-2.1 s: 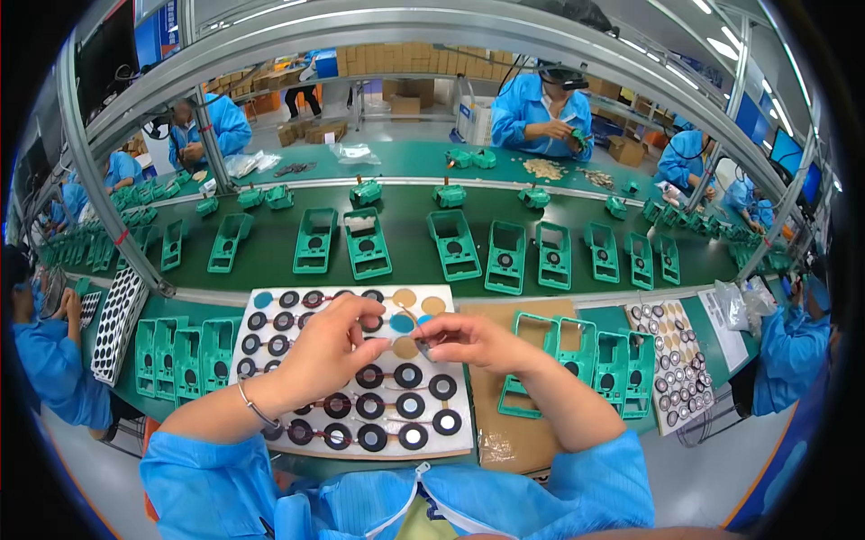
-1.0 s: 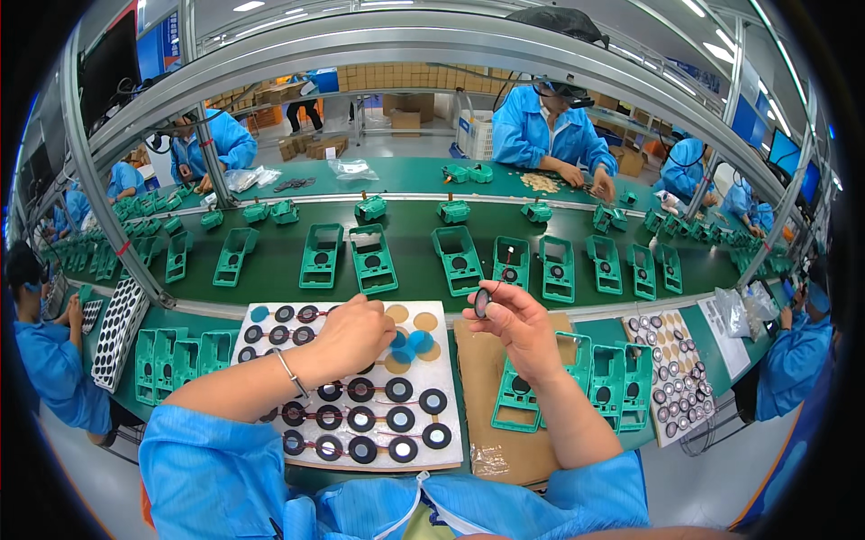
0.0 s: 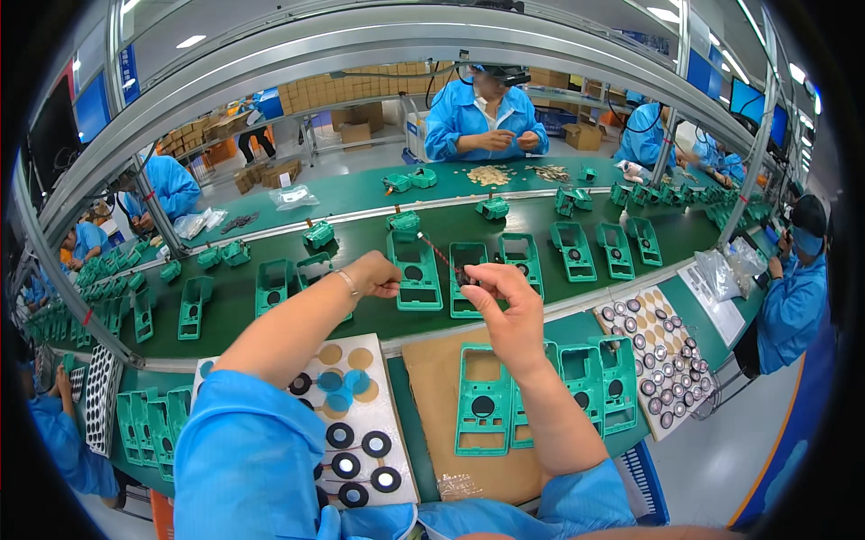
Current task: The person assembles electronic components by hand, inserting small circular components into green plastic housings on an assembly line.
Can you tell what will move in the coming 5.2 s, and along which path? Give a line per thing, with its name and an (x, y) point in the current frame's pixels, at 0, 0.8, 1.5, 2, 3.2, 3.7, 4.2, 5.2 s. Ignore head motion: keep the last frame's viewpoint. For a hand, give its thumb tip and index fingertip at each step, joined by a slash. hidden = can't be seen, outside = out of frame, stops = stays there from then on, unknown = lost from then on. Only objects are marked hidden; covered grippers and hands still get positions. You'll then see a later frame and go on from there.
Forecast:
green plastic housing: (414, 270) (371, 340) (373, 313) (387, 277) (409, 287) stops
small round black speaker: (465, 277) (373, 354) (381, 326) (389, 281) (350, 315) stops
small round black speaker: (377, 443) (377, 443) (377, 443) (377, 443) (371, 439) (368, 418) (371, 389) (383, 330)
left hand: (402, 278)/(396, 281) (358, 375)/(362, 357) (366, 354)/(366, 332) (381, 279)/(379, 281) (330, 444)/(333, 434) (351, 398)/(346, 390) (346, 387)/(347, 393) (327, 367)/(326, 367)
right hand: (466, 292)/(471, 272) (392, 370)/(375, 354) (384, 319)/(385, 304) (392, 336)/(392, 322) (383, 447)/(370, 429) (386, 432)/(366, 398) (376, 408)/(365, 373) (390, 348)/(384, 311)

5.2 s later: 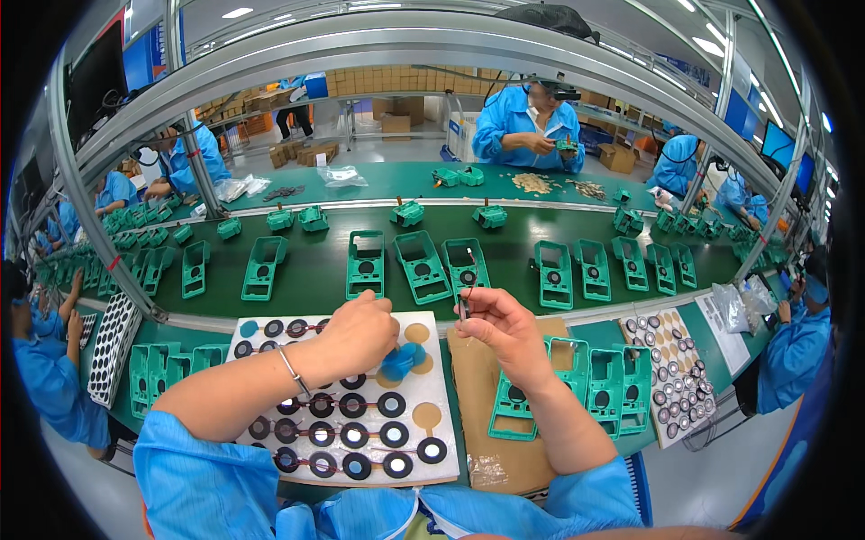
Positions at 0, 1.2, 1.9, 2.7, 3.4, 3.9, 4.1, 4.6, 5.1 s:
green plastic housing: (422, 266) (454, 300) (450, 323) (462, 280) (446, 283) stops
small round black speaker: (462, 308) (455, 311) (447, 336) (462, 290) (446, 288) stops
small round black speaker: (391, 404) (391, 404) (391, 404) (391, 404) (391, 404) (391, 404) (391, 404) (414, 378) (422, 358)
left hand: (391, 339)/(387, 340) (424, 320)/(424, 313) (428, 349)/(425, 331) (435, 312)/(439, 294) (420, 282)/(415, 280) (357, 409)/(360, 399) (355, 403)/(358, 395) (380, 374)/(381, 368) (394, 360)/(397, 360)
right hand: (467, 325)/(463, 291) (455, 335)/(455, 312) (451, 353)/(450, 329) (456, 286)/(454, 280) (478, 316)/(478, 305) (421, 407)/(419, 390) (405, 412)/(398, 388) (409, 409)/(397, 372) (420, 385)/(417, 342)

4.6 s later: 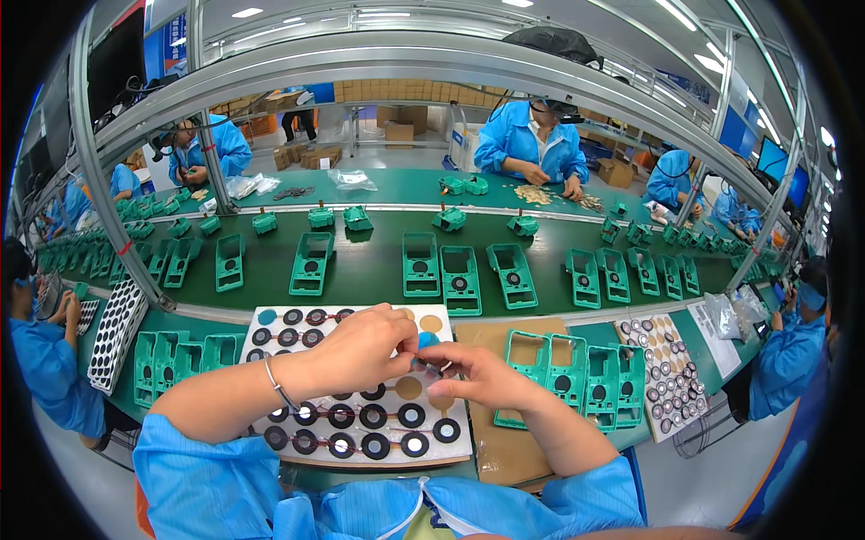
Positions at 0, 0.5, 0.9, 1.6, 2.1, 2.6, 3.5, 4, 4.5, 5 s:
green plastic housing: (420, 265) (420, 265) (420, 265) (420, 265) (440, 263) (444, 249) (431, 329) (413, 320) (432, 299) (418, 269)
small round black speaker: (435, 362) (443, 343) (440, 348) (488, 296) (530, 268) (506, 278) (431, 341) (419, 331) (432, 311) (417, 278)
round blue protective film: (420, 359) (425, 343) (427, 337) hidden hidden hidden hidden hidden hidden hidden
left hand: (404, 358)/(406, 352) (419, 344)/(419, 345) (423, 345)/(425, 348) (412, 303)/(407, 301) (430, 274)/(420, 276) (415, 262)/(411, 263) (417, 357)/(409, 342) (414, 352)/(403, 339) (418, 335)/(412, 312) (410, 272)/(405, 276)
right hand: (429, 391)/(418, 358) (440, 368)/(439, 329) (438, 369)/(436, 333) (493, 313)/(486, 281) (522, 286)/(532, 263) (503, 298)/(510, 277) (439, 360)/(431, 338) (445, 368)/(427, 333) (431, 308)/(426, 295) (467, 294)/(467, 284)

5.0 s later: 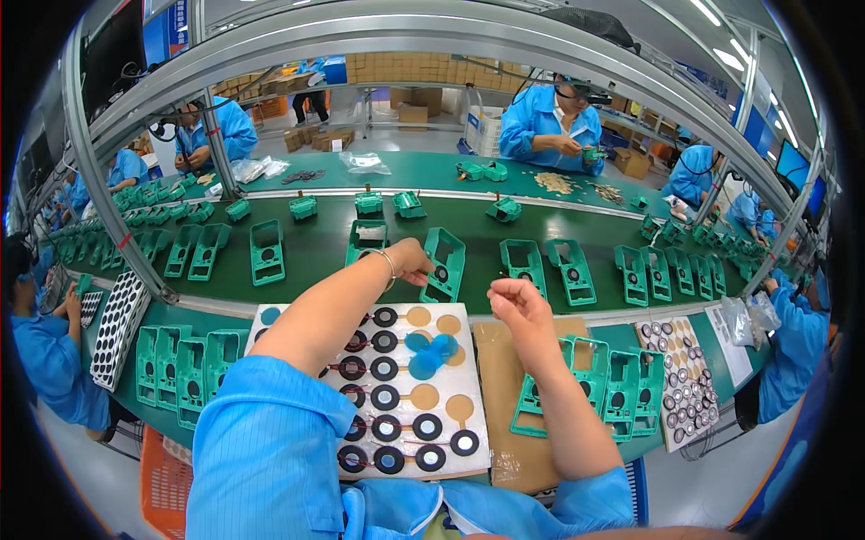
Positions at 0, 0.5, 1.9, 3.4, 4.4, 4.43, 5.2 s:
green plastic housing: (442, 265) (475, 258) stops
green plastic housing: (365, 243) (365, 243) (365, 243) (365, 243) (428, 278) (426, 281) (394, 297)
small round black speaker: (441, 274) (478, 286) stops
small round black speaker: (385, 316) (385, 316) (412, 308) (483, 281) (423, 279) (421, 281) (387, 308)
left hand: (432, 265)/(426, 269) (350, 315)/(352, 308) (400, 312)/(403, 321) (389, 264)/(389, 261) (403, 295)/(402, 280) (404, 301)/(402, 283) (403, 326)/(404, 306)
right hand: (497, 298)/(497, 285) (450, 342)/(449, 337) (414, 325)/(415, 295) (490, 293)/(483, 272) (433, 305)/(434, 282) (432, 307)/(433, 284) (433, 330)/(420, 306)

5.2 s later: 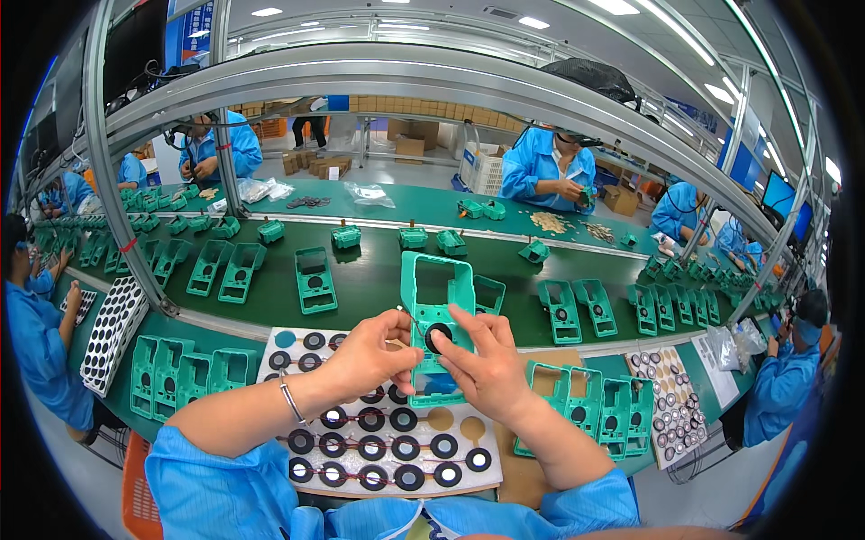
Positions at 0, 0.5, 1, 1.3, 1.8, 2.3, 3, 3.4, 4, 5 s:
green plastic housing: (438, 328) (448, 300) (398, 297) (416, 302) stops
green plastic housing: (315, 279) (315, 279) (315, 279) (315, 279) (315, 279) (315, 279) (315, 279) (315, 279) (352, 283) (438, 333)
small round black speaker: (438, 337) (453, 307) (401, 300) (417, 311) stops
small round black speaker: (443, 445) (443, 445) (443, 445) (441, 432) (438, 409) (435, 384) (500, 346) (492, 344) (476, 337) (433, 344)
left hand: (422, 355)/(420, 336) (420, 329)/(422, 311) (384, 296)/(383, 297) (385, 295)/(376, 285) (409, 394)/(412, 393) (424, 377)/(438, 381) (415, 374)/(412, 379) (414, 347)/(414, 345) (344, 296)/(333, 297) (416, 370)/(410, 351)
right hand: (447, 359)/(439, 337) (438, 312)/(434, 301) (469, 441)/(465, 430) (437, 454)/(436, 444) (450, 415)/(450, 407) (438, 401)/(437, 370) (493, 367)/(500, 337) (500, 356)/(496, 330) (488, 345)/(478, 321) (442, 365)/(434, 345)

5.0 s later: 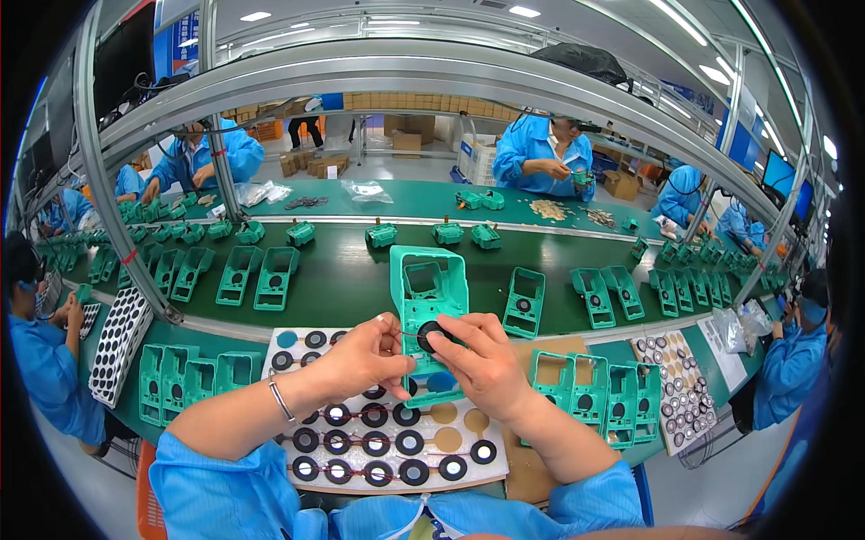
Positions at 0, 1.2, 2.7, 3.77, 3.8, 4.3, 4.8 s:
green plastic housing: (430, 324) (452, 307) (463, 295) stops
small round black speaker: (431, 336) (452, 316) (463, 299) stops
small round black speaker: (482, 451) (482, 451) hidden (460, 390) stops
left hand: (416, 363)/(411, 344) (429, 343)/(435, 315) (408, 403)/(406, 395) (449, 389)/(464, 387) (447, 388)/(463, 387) (442, 385)/(444, 392) (441, 385)/(442, 393)
right hand: (442, 357)/(433, 337) (448, 310)/(446, 302) (478, 456)/(472, 447) (458, 409)/(459, 372) (458, 409)/(461, 370) (462, 409)/(462, 361) (463, 408)/(463, 374)

